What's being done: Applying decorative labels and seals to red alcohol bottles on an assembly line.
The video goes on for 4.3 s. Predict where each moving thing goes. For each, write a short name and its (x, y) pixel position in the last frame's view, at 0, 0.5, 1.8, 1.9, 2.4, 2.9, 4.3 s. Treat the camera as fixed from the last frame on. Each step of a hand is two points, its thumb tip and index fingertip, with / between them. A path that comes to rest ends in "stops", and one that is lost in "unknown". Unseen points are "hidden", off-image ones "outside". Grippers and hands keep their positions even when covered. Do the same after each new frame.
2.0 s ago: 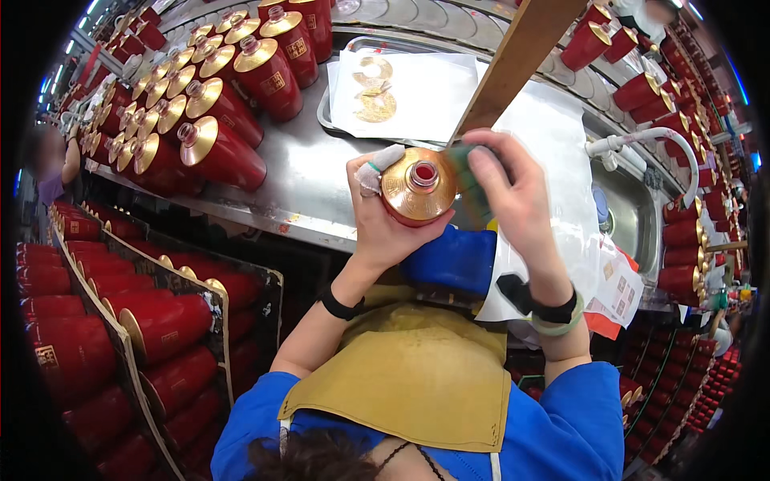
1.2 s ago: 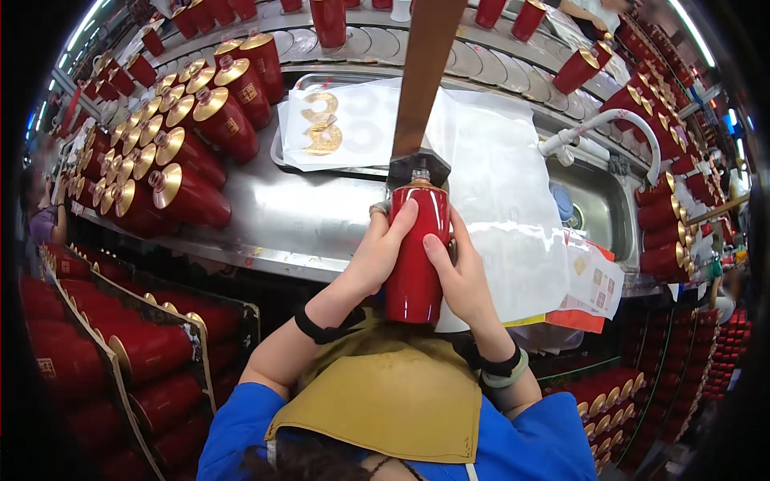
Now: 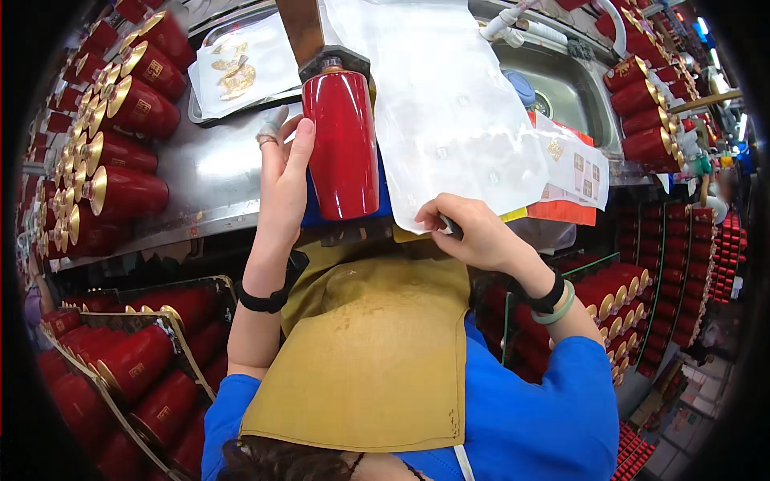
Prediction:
dark green scraper: (450, 226) (445, 207) hidden hidden hidden hidden hidden
large white cover paper: (448, 111) (447, 107) (460, 98) (459, 97) (443, 71) (398, 42) (438, 6)
left hand: (304, 120)/(287, 110) (383, 188)/(371, 157) (458, 183)/(436, 169) (456, 179)/(437, 169) (394, 11)/outside (424, 234)/(426, 190) (324, 171)/(309, 126)
right hand: (436, 232)/(428, 221) (430, 225)/(426, 204) (460, 225)/(477, 209) (462, 221)/(472, 212) (452, 208)/(461, 195) (456, 79)/(457, 76) (461, 31)/(458, 24)

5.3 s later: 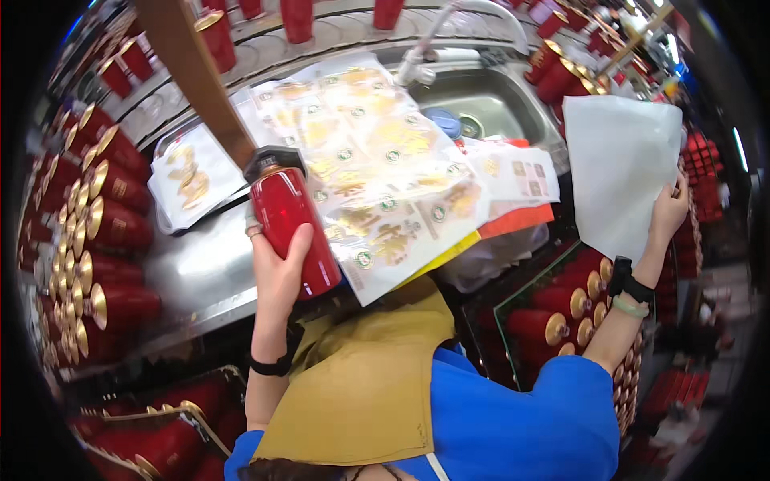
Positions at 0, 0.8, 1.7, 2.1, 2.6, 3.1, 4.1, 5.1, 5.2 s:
dark green scraper: hidden hidden hidden hidden hidden hidden (412, 173) (337, 183) (337, 185)
gold character decal label: hidden hidden hidden hidden (427, 89) (392, 112) (347, 223) (305, 229) (305, 229)
right hand: (668, 182)/(673, 169) (457, 128)/(460, 125) (430, 127)/(437, 121) (469, 117)/(468, 114) (428, 73)/(427, 68) (403, 78)/(398, 71) (358, 189)/(348, 183) (298, 191)/(315, 184) (298, 193)/(316, 185)

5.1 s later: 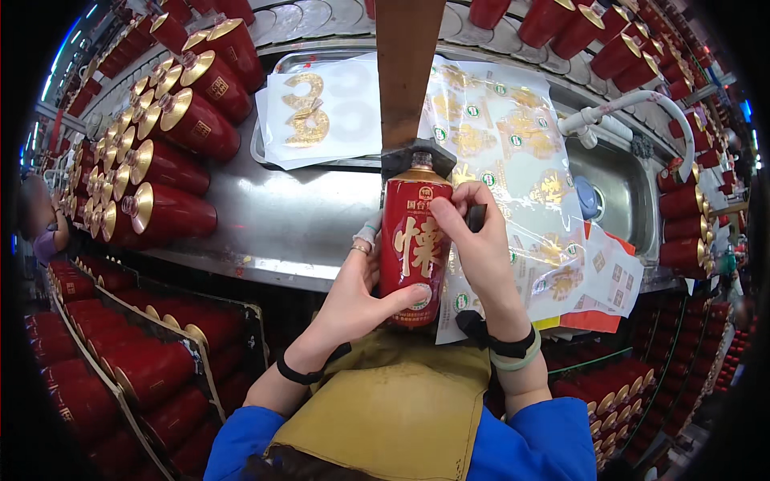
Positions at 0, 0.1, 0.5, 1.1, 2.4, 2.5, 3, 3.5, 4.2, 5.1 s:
dark green scraper: (475, 218) (474, 220) (474, 222) (474, 222) (477, 202) (477, 205) (470, 223) (473, 223) (472, 219) (433, 344)
left hand: (427, 293)/(391, 220) (425, 291)/(388, 218) (426, 291)/(388, 218) (424, 291)/(390, 220) (422, 310)/(381, 219) (421, 311)/(379, 221) (419, 321)/(378, 231) (420, 318)/(380, 231) (421, 315)/(380, 227) (407, 304)/(373, 231)
right hand: (431, 204)/(449, 203) (431, 207)/(450, 205) (428, 210)/(448, 206) (429, 209)/(450, 206) (427, 196)/(443, 186) (426, 199)/(442, 189) (425, 216)/(447, 204) (424, 217)/(448, 205) (437, 211)/(448, 197) (432, 331)/(433, 312)

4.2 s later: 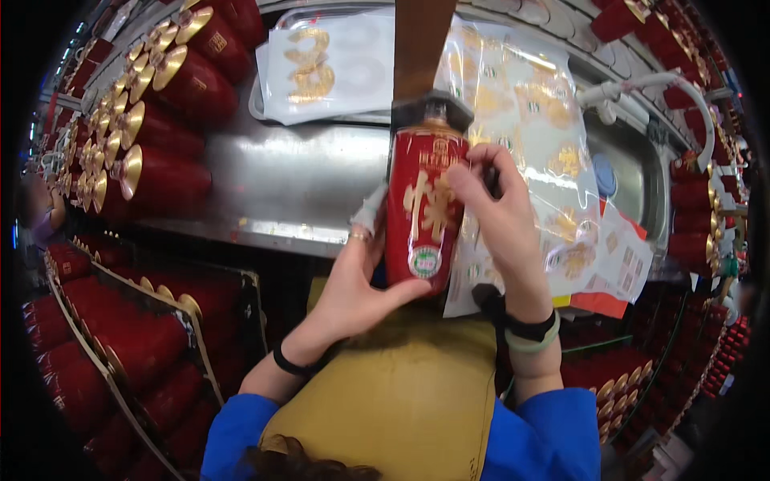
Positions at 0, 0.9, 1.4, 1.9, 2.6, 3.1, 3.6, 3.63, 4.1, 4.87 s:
red bottle with gold top: (425, 207) (427, 208) hidden hidden (427, 211) (427, 207) (428, 200) (436, 206) (433, 187) (418, 200)
dark green scraper: (491, 180) (441, 317) (436, 317) (435, 317) (502, 189) (486, 176) (495, 173) (505, 179) (496, 182) (480, 189)
gold character decal label: (430, 204) (432, 200) hidden hidden (432, 204) (430, 203) (435, 200) (442, 205) (443, 185) (425, 190)
left hand: (430, 285)/(388, 185) (416, 272)/(380, 189) unknown
right hand: (453, 169)/(465, 155) (441, 303)/(443, 282) (439, 298)/(441, 279) (437, 298)/(439, 278) (475, 180)/(476, 157) (441, 169)/(459, 136) (459, 171)/(468, 140) (466, 173)/(473, 143) (468, 148)/(469, 126) (492, 158)/(477, 126)

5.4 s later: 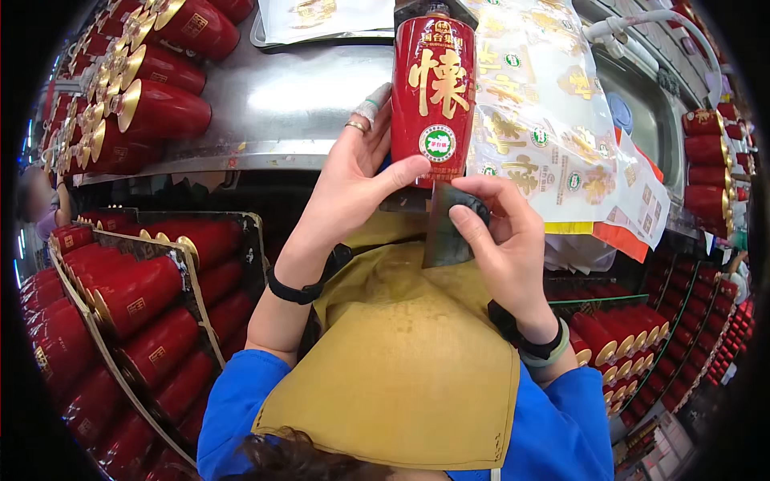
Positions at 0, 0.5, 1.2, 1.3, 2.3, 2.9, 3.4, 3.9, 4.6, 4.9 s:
dark green scraper: (451, 225) (449, 223) (515, 158) (512, 154) (490, 95) (450, 152) (403, 217) (478, 156) (435, 132) (421, 5)
gold character decal label: (438, 89) (437, 86) (435, 90) (436, 89) (434, 94) (433, 93) (438, 86) (438, 88) (457, 77) (447, 90)
left hand: (432, 163)/(393, 89) (430, 162)/(390, 87) (406, 137)/(386, 81) (411, 139)/(389, 79) (444, 175)/(390, 87) (445, 178)/(390, 93) (299, 136)/(339, 87) (432, 180)/(387, 111) (419, 175)/(384, 103) (416, 173)/(391, 107)
right hand: (457, 208)/(460, 181) (450, 207)/(455, 183) (482, 156)/(491, 134) (471, 156)/(485, 134) (442, 85)/(467, 57) (473, 110)/(450, 83) (455, 204)/(425, 194) (487, 147)/(499, 122) (446, 131)/(448, 104) (472, 23)/(462, 6)

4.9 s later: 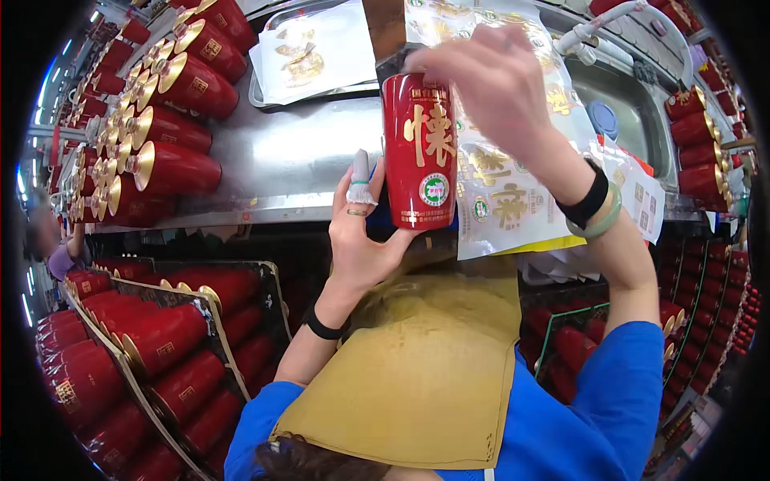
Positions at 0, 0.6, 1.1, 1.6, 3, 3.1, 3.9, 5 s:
dark green scraper: (397, 64) (409, 155) (404, 98) (427, 273) hidden hidden hidden (413, 48)
gold character decal label: (430, 141) (411, 137) (412, 139) (414, 135) (442, 143) (442, 141) (432, 144) (420, 139)
left hand: (414, 215)/(384, 160) (404, 224)/(389, 197) (405, 221)/(381, 167) (402, 218)/(385, 159) (338, 166)/(385, 143) (331, 166)/(384, 144) (305, 158)/(382, 136) (332, 99)/(405, 125)
right hand: (444, 73)/(433, 59) (426, 150)/(415, 138) (441, 102)/(423, 97) (462, 261)/(440, 264) (441, 265)/(426, 249) (437, 265)/(423, 249) (427, 141)/(403, 134) (437, 53)/(429, 45)

